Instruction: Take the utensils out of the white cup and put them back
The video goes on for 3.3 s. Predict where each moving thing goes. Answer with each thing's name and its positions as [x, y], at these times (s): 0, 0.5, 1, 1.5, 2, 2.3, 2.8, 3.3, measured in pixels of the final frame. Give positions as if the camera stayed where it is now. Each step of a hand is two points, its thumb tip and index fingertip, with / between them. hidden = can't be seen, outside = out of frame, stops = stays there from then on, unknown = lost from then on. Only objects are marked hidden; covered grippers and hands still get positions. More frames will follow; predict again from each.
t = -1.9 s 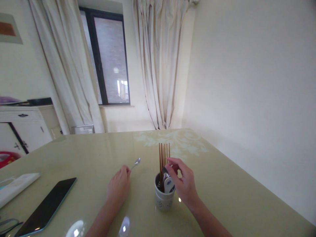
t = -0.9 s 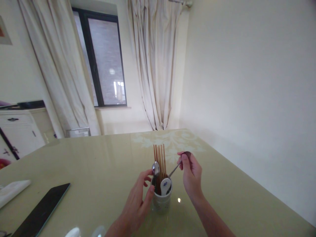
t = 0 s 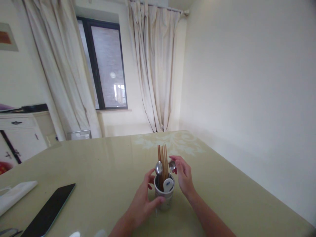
white utensil cup: [164, 196] [161, 181] [187, 162] [193, 161] stops
round metal spoon: [171, 169] [168, 161] [198, 150] [203, 149] stops
oval metal spoon: [159, 171] [159, 171] [189, 148] [193, 147] stops
white ceramic spoon: [168, 185] [168, 185] [193, 156] [198, 155] stops
bunch of wooden chopsticks: [163, 165] [163, 165] [194, 144] [198, 142] stops
left hand: [163, 195]/[156, 170] [157, 189]/[155, 173] [152, 186]/[151, 173] [153, 187]/[153, 174] [160, 200]/[165, 192] [160, 199]/[167, 192] [161, 192]/[167, 182] [157, 189]/[156, 173]
right hand: [176, 159]/[169, 157] [156, 185]/[159, 165] [184, 157]/[191, 153] [192, 152]/[205, 149] [138, 200]/[140, 193] [144, 195]/[146, 194] [145, 191]/[144, 184] [199, 156]/[210, 156]

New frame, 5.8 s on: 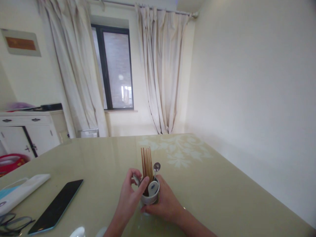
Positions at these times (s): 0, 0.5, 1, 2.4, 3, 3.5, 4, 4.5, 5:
white utensil cup: [150, 198] [150, 198] hidden [152, 199] [153, 196] [153, 192] [156, 190] stops
round metal spoon: [156, 171] [155, 171] hidden [159, 172] [159, 172] [159, 170] [160, 169] stops
oval metal spoon: [137, 181] [139, 184] [139, 185] [146, 175] [144, 176] [146, 172] [150, 171] stops
white ceramic spoon: [153, 188] [153, 188] hidden [156, 190] [157, 187] [156, 184] [159, 182] stops
bunch of wooden chopsticks: [147, 168] [146, 167] hidden [150, 169] [149, 167] [129, 146] [121, 144] [136, 155] [130, 177]
left hand: [147, 176]/[140, 178] [147, 181]/[138, 182] [147, 182]/[141, 181] [156, 156]/[158, 156] [157, 151]/[160, 161] [124, 129]/[127, 131] [113, 129]/[116, 132] [141, 153]/[141, 155] [135, 181]/[135, 181]

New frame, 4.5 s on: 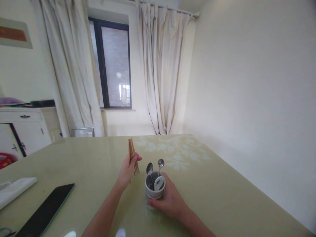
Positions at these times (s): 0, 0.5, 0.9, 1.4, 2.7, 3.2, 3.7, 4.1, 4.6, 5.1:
round metal spoon: [159, 170] [159, 170] [159, 170] [159, 170] [159, 171] [158, 171] [161, 172] [161, 173] [157, 158] [136, 148]
oval metal spoon: [150, 173] [149, 172] [150, 173] [150, 174] [149, 174] [148, 174] [149, 168] [129, 158] [126, 175] [124, 177]
bunch of wooden chopsticks: [133, 157] [126, 181] [125, 178] [127, 182] [127, 178] [132, 176] [124, 187] stops
left hand: [138, 155]/[138, 156] [132, 185]/[132, 184] [121, 188]/[124, 188] [123, 189]/[124, 188] [127, 182]/[128, 177] [132, 183]/[137, 173] [147, 153]/[146, 155] [133, 155]/[130, 160] [130, 164]/[129, 165] [140, 150]/[141, 155]
right hand: [148, 204]/[153, 179] [149, 204]/[153, 180] [149, 204]/[153, 180] [149, 204]/[153, 180] [149, 207]/[152, 181] [146, 210]/[151, 180] [156, 198]/[153, 181] [169, 171]/[163, 168] [166, 138]/[164, 141] [155, 150]/[158, 148]

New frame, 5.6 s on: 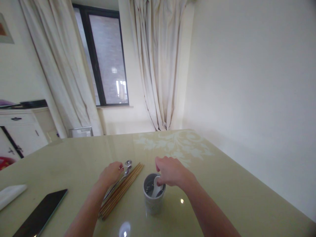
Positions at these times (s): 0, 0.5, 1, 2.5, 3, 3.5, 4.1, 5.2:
white utensil cup: [154, 196] [154, 196] [154, 196] [149, 195] [136, 184] stops
round metal spoon: [123, 167] [98, 196] stops
white ceramic spoon: [157, 186] [156, 185] [148, 149] hidden hidden hidden [118, 174] [118, 174]
left hand: [121, 168]/[122, 171] [122, 168]/[125, 169] [147, 149]/[151, 148] [147, 174]/[152, 165] [140, 196]/[149, 155] [137, 191]/[145, 155] [158, 205]/[165, 201] [145, 190]/[145, 195]
right hand: [159, 185]/[158, 171] [162, 174]/[160, 175] [152, 149]/[154, 148] [154, 204]/[148, 173] [136, 186]/[139, 167] [147, 182]/[149, 170] [165, 183]/[164, 184] [158, 180]/[160, 183]

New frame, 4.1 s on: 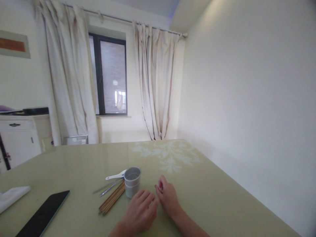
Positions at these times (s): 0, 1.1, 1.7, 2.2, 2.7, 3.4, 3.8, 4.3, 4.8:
white utensil cup: [132, 183] [132, 183] [132, 183] [132, 183] [131, 181] [157, 203] stops
wooden chopstick: hidden hidden hidden hidden hidden hidden hidden [142, 180] [177, 161]
left hand: [151, 205]/[158, 203] [140, 192]/[140, 199] [150, 211]/[149, 218] [150, 212]/[149, 218] [135, 177]/[122, 167] [136, 180]/[137, 177] [123, 187]/[123, 190] [138, 186]/[138, 190] [128, 183]/[131, 186]
right hand: [158, 187]/[158, 188] [152, 184]/[153, 187] [148, 193]/[152, 197] [148, 194]/[155, 198] [153, 177]/[160, 187] [162, 167]/[160, 179] [159, 168]/[156, 183] [155, 173]/[153, 184] [185, 157]/[182, 158]

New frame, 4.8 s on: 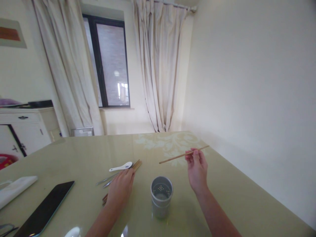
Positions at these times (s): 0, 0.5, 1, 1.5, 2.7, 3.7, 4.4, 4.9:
wooden chopstick: [184, 155] [166, 174] [160, 174] stops
wooden chopstick: hidden hidden [141, 173] [165, 165] [163, 173] stops
wooden chopstick: hidden hidden hidden hidden [145, 174] [158, 173] [179, 164] [165, 173]
left hand: [132, 175]/[135, 177] [127, 179]/[128, 181] [137, 176]/[138, 180] [143, 176]/[147, 174] [141, 178]/[143, 179] [152, 178]/[155, 174] [154, 181]/[159, 182] [156, 182]/[160, 182]
right hand: [193, 150]/[189, 151] [165, 163]/[164, 167] [163, 163]/[160, 173] [172, 159]/[168, 163] [164, 165]/[161, 171] [163, 164]/[161, 169] [183, 154]/[179, 149] [163, 166]/[160, 167]

